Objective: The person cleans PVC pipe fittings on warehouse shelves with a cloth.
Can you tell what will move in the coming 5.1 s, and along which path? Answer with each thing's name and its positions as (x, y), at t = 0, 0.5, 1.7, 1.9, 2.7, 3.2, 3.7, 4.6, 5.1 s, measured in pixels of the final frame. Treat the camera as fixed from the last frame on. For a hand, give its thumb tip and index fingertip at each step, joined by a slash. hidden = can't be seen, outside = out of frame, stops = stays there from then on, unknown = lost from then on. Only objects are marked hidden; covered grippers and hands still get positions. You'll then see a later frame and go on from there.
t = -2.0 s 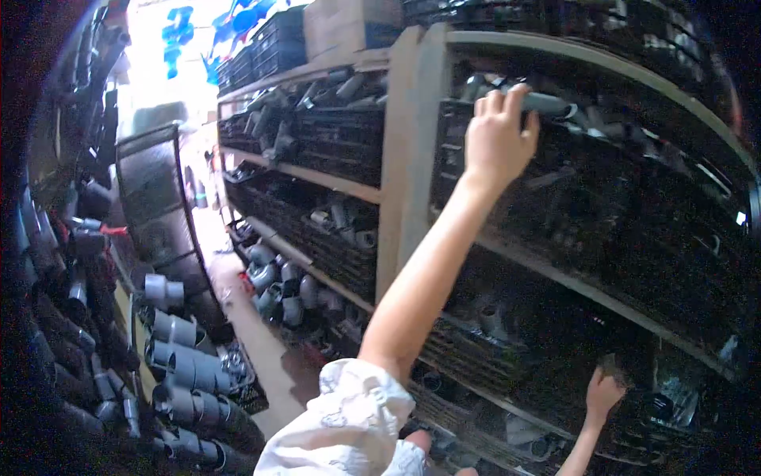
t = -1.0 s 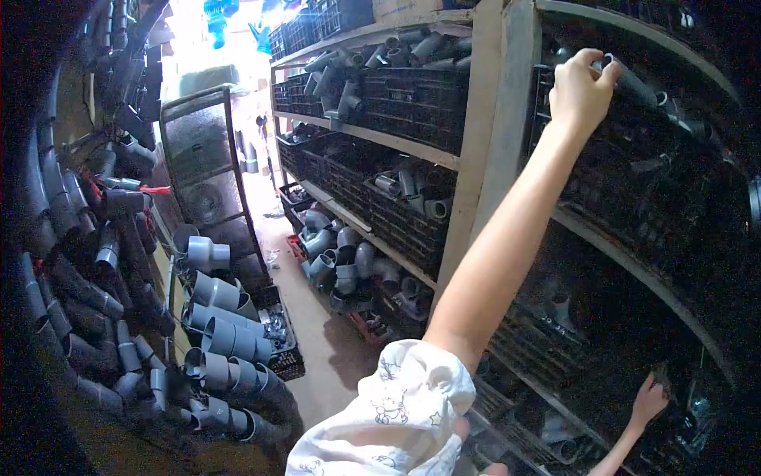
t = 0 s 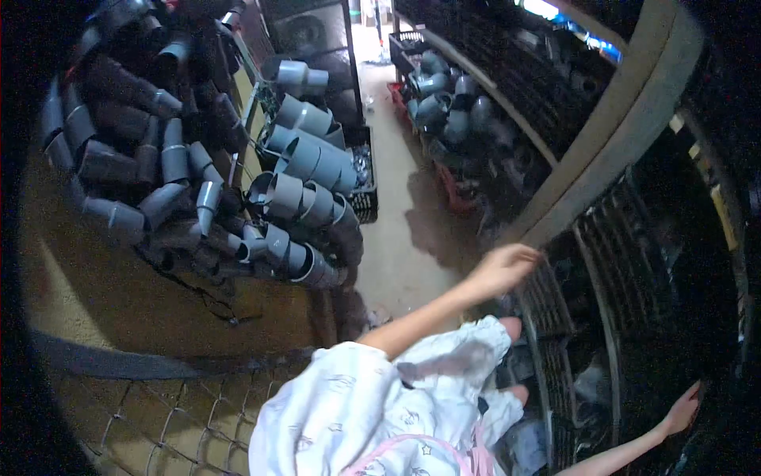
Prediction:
dirty dark cloth: hidden hidden (705, 389) (703, 389) (701, 393) (700, 396) (700, 394) (699, 398) (699, 404)
left hand: (530, 266)/(536, 254) (374, 252)/(371, 243) (623, 425)/(654, 409) (637, 427)/(664, 416) unknown

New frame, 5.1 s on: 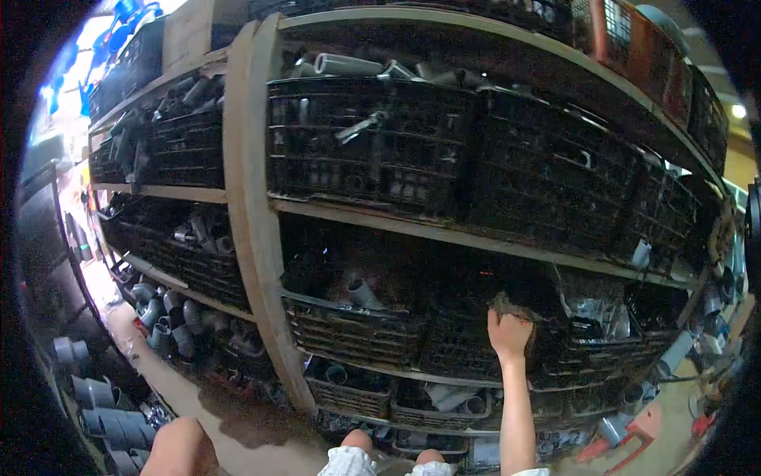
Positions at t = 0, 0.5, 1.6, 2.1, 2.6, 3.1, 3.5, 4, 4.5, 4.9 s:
dirty dark cloth: (514, 308) (518, 310) (512, 314) (548, 316) (587, 317) (625, 316) (631, 315) (591, 357) (543, 349) (448, 317)
grey PVC elbow fitting: hidden hidden (649, 159) (649, 159) (649, 159) (655, 160) (657, 133) hidden hidden hidden

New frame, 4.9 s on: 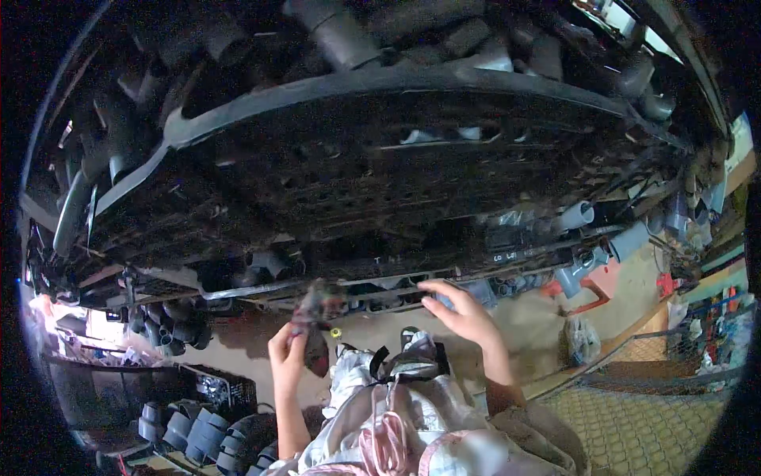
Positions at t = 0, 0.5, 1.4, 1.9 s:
dirty dark cloth: (316, 321) (385, 305) (412, 302) (363, 326)
left hand: (302, 332)/(304, 334) (372, 310)/(363, 331) (400, 313)/(393, 329) (349, 345)/(348, 350)
right hand: (425, 302)/(422, 288) (558, 243)/(565, 235) (552, 223)/(558, 220) (541, 241)/(547, 232)

